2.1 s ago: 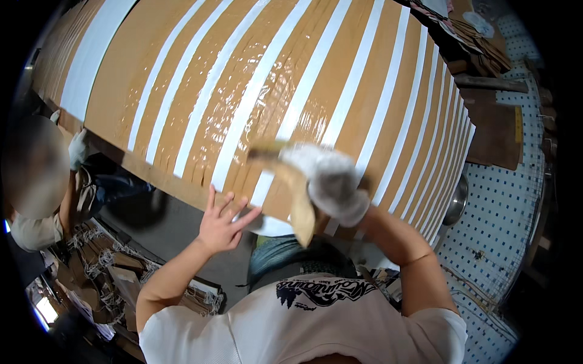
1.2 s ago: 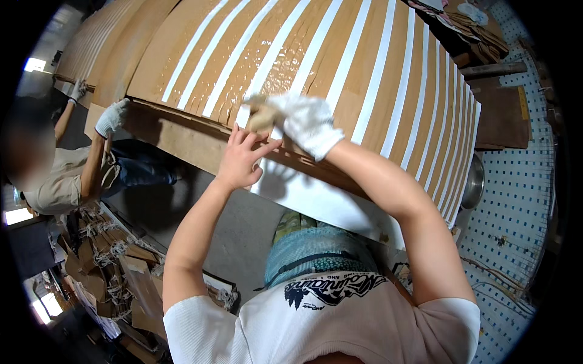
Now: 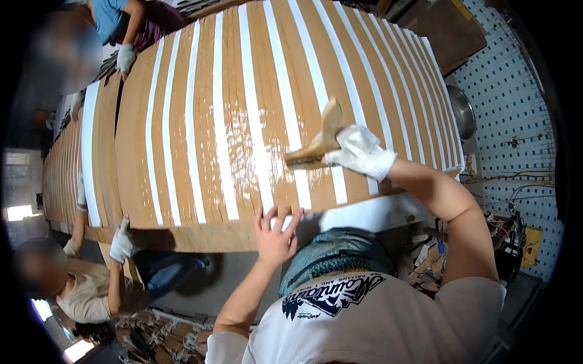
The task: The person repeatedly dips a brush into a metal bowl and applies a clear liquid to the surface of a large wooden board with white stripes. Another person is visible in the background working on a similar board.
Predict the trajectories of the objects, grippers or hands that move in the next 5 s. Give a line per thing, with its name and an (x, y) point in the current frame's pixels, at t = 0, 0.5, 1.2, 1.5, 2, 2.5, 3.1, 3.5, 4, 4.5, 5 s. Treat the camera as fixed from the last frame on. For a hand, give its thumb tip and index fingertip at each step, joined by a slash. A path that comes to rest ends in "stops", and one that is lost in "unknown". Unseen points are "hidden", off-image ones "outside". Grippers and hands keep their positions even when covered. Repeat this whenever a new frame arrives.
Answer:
wide wooden-handled brush: (319, 147) (284, 1) (338, 149) (348, 146) (365, 162) (349, 112) outside outside outside outside (209, 23)
left hand: (291, 236)/(302, 212) (293, 243)/(299, 232) (287, 239)/(299, 218) (284, 236)/(298, 210) (287, 234)/(303, 204) (290, 238)/(303, 208) (292, 245)/(299, 230) (296, 244)/(300, 229) (296, 243)/(296, 228) (296, 239)/(294, 227) (297, 249)/(301, 240)
right hand: (326, 158)/(327, 141) (284, 12)/(297, 4) (347, 136)/(334, 132) (354, 154)/(347, 145) (370, 171)/(362, 160) (355, 125)/(366, 110) (311, 1)/outside (303, 3)/outside outside outside (203, 24)/(212, 20)

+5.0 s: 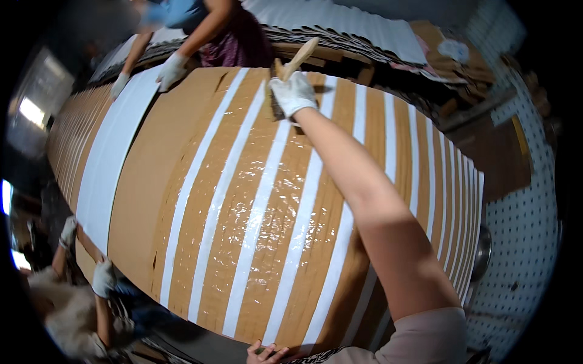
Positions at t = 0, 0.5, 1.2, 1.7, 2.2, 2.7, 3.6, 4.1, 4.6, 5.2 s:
wide wooden-handled brush: (284, 80) (436, 134) (323, 91) (433, 157) (329, 141) (433, 211) (442, 286) (288, 218) (428, 289) (381, 326)
left hand: (274, 354)/(281, 349) (284, 345)/(295, 347) (285, 354)/(294, 349) (290, 348)/(300, 346) (289, 348)/(301, 345) (285, 345)/(301, 344) (286, 347)/(302, 343) (284, 357)/(299, 349) (274, 361)/(287, 352) (228, 335)/(227, 324)
right hand: (278, 78)/(289, 76) (434, 128)/(440, 131) (316, 101)/(318, 102) (429, 151)/(435, 146) (315, 151)/(323, 137) (425, 206)/(427, 200) (442, 279)/(448, 275) (275, 229)/(297, 201) (423, 285)/(436, 275) (365, 327)/(377, 311)

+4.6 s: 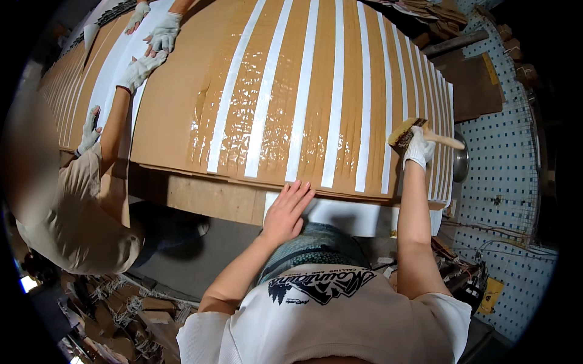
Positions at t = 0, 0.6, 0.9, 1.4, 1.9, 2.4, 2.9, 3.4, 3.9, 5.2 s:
wide wooden-handled brush: (416, 134) (388, 149) (369, 145) (418, 163) (338, 203) (361, 176) (335, 34) (394, 34) (364, 62) (448, 204)
left hand: (297, 217)/(311, 191) (248, 192)/(248, 172) (252, 185)/(248, 170) (273, 177)/(250, 175) (280, 180)/(248, 183) (285, 183)/(245, 179) (282, 196)/(243, 183) (281, 203)/(248, 188) (277, 191)/(239, 180) (374, 193)/(362, 191)
right hand: (411, 127)/(420, 124) (375, 147)/(380, 137) (354, 152)/(360, 147) (409, 160)/(418, 149) (346, 192)/(337, 183) (364, 183)/(359, 176) (328, 40)/(344, 45) (395, 32)/(402, 39) (362, 71)/(360, 74) (449, 203)/(448, 201)

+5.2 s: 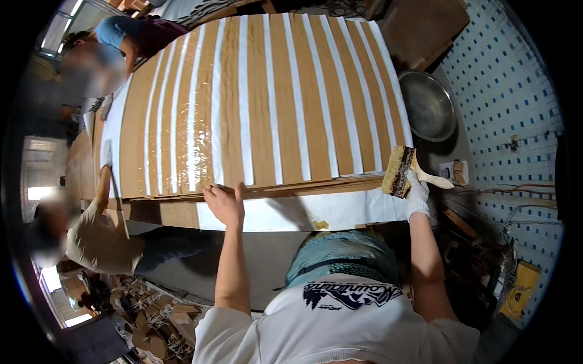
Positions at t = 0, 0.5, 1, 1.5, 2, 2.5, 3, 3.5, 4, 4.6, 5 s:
wide wooden-handled brush: (410, 171) (442, 148) (419, 119) (438, 131) (436, 104) (261, 88) (236, 28) (231, 19) (222, 11) (242, 25) (257, 12)
left hand: (239, 187)/(219, 188) (243, 188)/(208, 187) (225, 203)/(194, 200) (228, 205)/(199, 203) (242, 194)/(223, 193) (232, 186)/(198, 187) (233, 198)/(198, 196) (232, 205)/(197, 199) stops
right hand: (409, 170)/(410, 167) (444, 142)/(443, 147) (417, 118)/(422, 126) (442, 126)/(438, 128) (444, 100)/(437, 102) (265, 92)/(257, 85) (233, 43)/(241, 44) (230, 28)/(238, 25) (221, 22)/(227, 18) (243, 33)/(249, 28) (255, 21)/(265, 15)

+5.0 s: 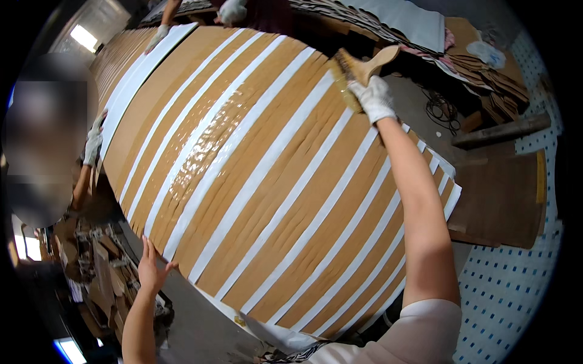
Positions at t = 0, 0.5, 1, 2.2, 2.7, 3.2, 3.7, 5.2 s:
wide wooden-handled brush: (358, 73) (174, 243) (182, 224) (285, 196) (292, 160) (309, 131) (281, 145) (333, 211)
left hand: (173, 266)/(147, 237) (179, 261)/(152, 234) (157, 251)/(161, 226) (178, 260)/(147, 229) (173, 265)/(144, 235) (169, 267)/(142, 234) (171, 267)/(143, 234) (175, 270)/(143, 234)
right hand: (346, 83)/(365, 84) (189, 228)/(183, 223) (194, 237)/(184, 225) (278, 221)/(292, 214) (307, 181)/(315, 190) (324, 142)/(331, 150) (303, 163)/(311, 161) (320, 55)/(326, 57)

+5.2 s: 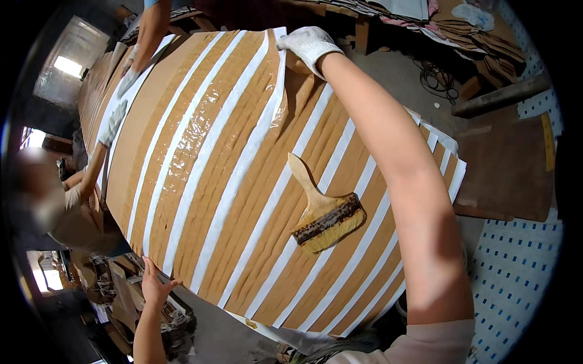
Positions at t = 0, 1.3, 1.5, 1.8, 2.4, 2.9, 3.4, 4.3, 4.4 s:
left hand: (180, 284)/(145, 254) (179, 285)/(145, 256) (179, 285)/(145, 256) (180, 285)/(145, 256) (180, 285)/(145, 256) (180, 286)/(145, 256) (179, 286)/(145, 256) (182, 274)/(146, 248) (184, 273)/(148, 248)
right hand: (280, 44)/(289, 45) (293, 76)/(296, 63) (290, 65)/(296, 61) (294, 57)/(291, 63) (295, 101)/(289, 111) (311, 50)/(319, 50) (324, 46)/(327, 41) (310, 192)/(332, 187) (321, 200)/(345, 192)

